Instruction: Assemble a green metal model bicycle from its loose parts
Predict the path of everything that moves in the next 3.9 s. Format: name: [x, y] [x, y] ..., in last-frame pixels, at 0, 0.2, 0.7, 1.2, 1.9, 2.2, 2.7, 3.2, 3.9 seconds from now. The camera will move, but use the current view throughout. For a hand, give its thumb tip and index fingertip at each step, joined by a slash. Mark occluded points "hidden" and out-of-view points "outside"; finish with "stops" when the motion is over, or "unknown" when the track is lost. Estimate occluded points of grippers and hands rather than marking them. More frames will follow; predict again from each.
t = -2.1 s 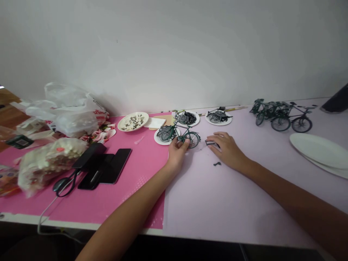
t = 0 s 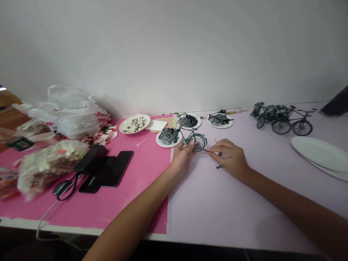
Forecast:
left hand: [196, 140]/[193, 139] [196, 140]/[195, 140] [197, 141]/[197, 142] [198, 143]/[197, 142] [199, 144]/[198, 143] [199, 144]/[197, 143] [201, 146]/[199, 144] [201, 145]/[195, 143] [203, 145]/[198, 148]
right hand: [209, 152]/[206, 151] [209, 152]/[206, 154] [210, 154]/[205, 155] [209, 154]/[205, 155] [212, 152]/[207, 154] [212, 153]/[210, 154] [210, 155]/[210, 156] stops

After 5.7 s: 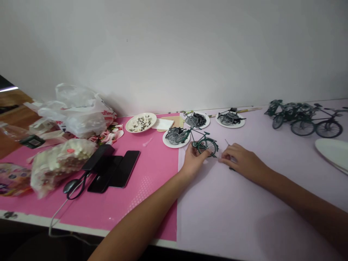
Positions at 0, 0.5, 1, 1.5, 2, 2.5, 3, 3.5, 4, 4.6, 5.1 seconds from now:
right hand: [219, 159]/[223, 161] [223, 150]/[221, 150] [230, 146]/[225, 151] [223, 147]/[224, 147] [222, 148]/[222, 150] [222, 148]/[222, 150] [222, 148]/[222, 151] [222, 147]/[222, 150] [222, 150]/[224, 151] [222, 155]/[222, 156] [220, 159]/[218, 158]

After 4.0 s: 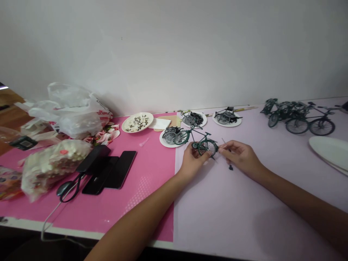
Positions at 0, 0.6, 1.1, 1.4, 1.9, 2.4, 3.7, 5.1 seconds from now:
right hand: [218, 149]/[220, 151] [219, 155]/[219, 155] [217, 158]/[215, 157] [217, 156]/[216, 156] [218, 156]/[215, 157] [217, 157]/[214, 157] [216, 159]/[214, 159] [217, 160]/[215, 161]

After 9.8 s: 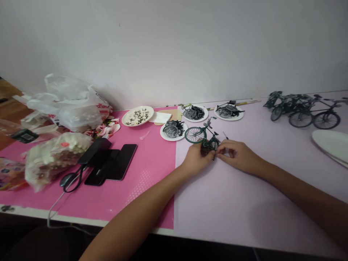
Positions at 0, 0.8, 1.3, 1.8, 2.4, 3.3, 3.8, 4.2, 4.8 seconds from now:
left hand: [214, 152]/[211, 149] [214, 152]/[211, 149] [213, 152]/[211, 149] [214, 152]/[212, 150] [214, 152]/[212, 150] [214, 152]/[211, 149] [212, 148]/[208, 145] stops
right hand: [219, 155]/[217, 156] [218, 155]/[217, 156] [218, 155]/[217, 156] [218, 155]/[218, 156] [218, 155]/[218, 156] [218, 155]/[217, 156] [219, 150]/[217, 151] stops

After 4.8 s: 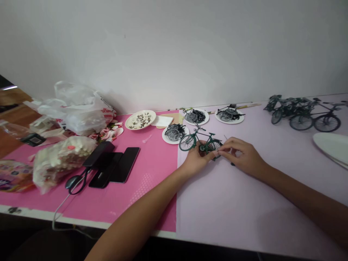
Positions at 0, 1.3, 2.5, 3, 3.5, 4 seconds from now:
green model bicycle: [201, 141] [201, 141] [187, 135] [193, 138] [194, 140] [200, 142]
small black screwdriver: [227, 138] [227, 138] [227, 138] [230, 141] [226, 146] [223, 149]
left hand: [220, 152]/[208, 146] [221, 156]/[208, 147] [203, 139]/[192, 136] [210, 144]/[199, 140] [213, 146]/[202, 141] [222, 152]/[209, 145]
right hand: [220, 152]/[219, 153] [219, 153]/[218, 154] [230, 140]/[230, 143] [228, 145]/[230, 148] [227, 141]/[227, 143] [220, 149]/[220, 151]

